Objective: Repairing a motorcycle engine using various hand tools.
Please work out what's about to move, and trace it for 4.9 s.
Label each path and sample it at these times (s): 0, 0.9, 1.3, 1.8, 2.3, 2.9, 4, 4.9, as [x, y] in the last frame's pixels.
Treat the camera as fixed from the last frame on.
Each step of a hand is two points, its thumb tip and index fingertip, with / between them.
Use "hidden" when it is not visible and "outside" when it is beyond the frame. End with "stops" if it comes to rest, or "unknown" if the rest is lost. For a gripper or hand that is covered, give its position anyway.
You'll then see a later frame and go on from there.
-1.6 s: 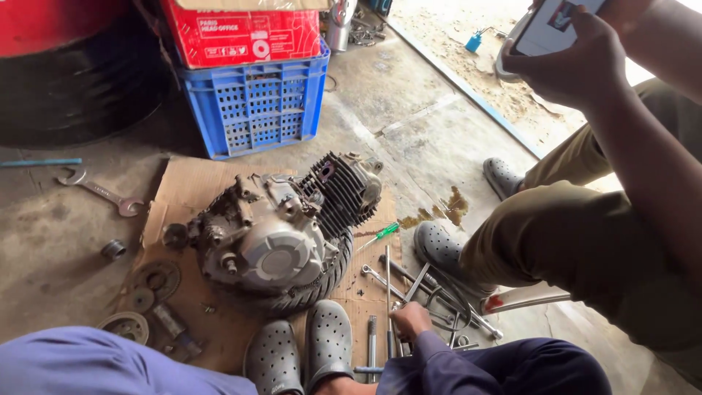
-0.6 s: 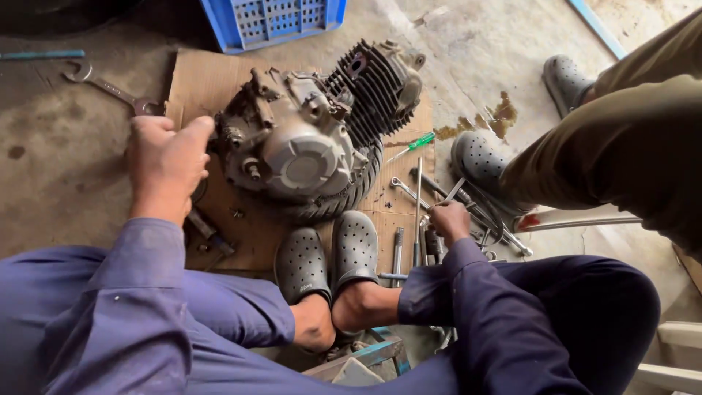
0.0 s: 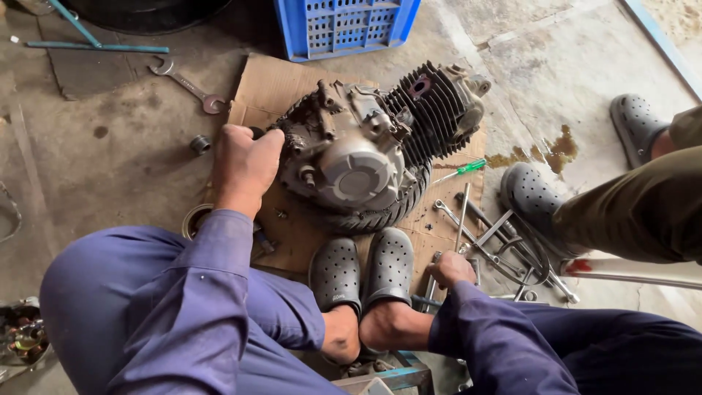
short steel tube socket: [431, 283] [416, 236] [384, 186] [384, 113] [363, 116] [347, 151] [447, 250] [443, 245]
left hand: [274, 131]/[252, 155] [323, 186]/[282, 162] [328, 183]/[285, 162] [325, 174]/[287, 156] [324, 173]/[284, 154] [322, 173]/[289, 158] [318, 174]/[280, 166] [308, 158]/[280, 167]
right hand: [426, 268]/[439, 280] [426, 233]/[425, 240] [418, 186]/[428, 187] [404, 145]/[408, 141] [389, 145]/[396, 148] [395, 155]/[401, 152] [434, 256]/[445, 252] [437, 251]/[437, 244]

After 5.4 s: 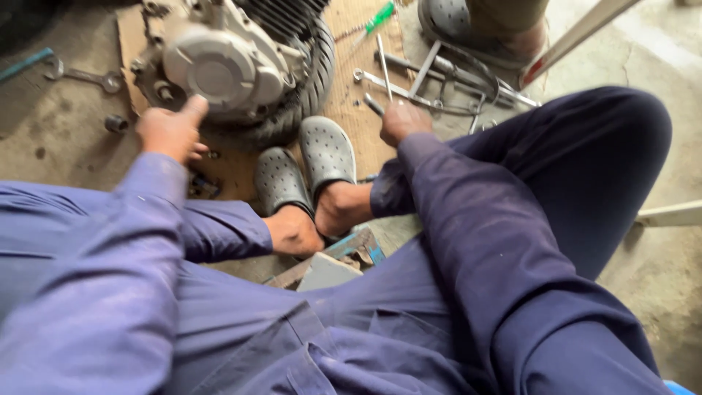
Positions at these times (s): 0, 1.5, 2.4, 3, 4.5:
short steel tube socket: [376, 108] [362, 138] stops
T-handle wrench with blue handle: [387, 83] [343, 142] [327, 154] [329, 156] [324, 146]
left hand: [199, 98]/[191, 122] [300, 115]/[310, 146] [330, 146]/[331, 154] [356, 247]/[352, 248] [354, 170]/[349, 189]
right hand: [393, 123]/[392, 121] [350, 175]/[361, 159] [344, 203]/[342, 176] [343, 197]/[347, 171] [325, 153]/[348, 153]

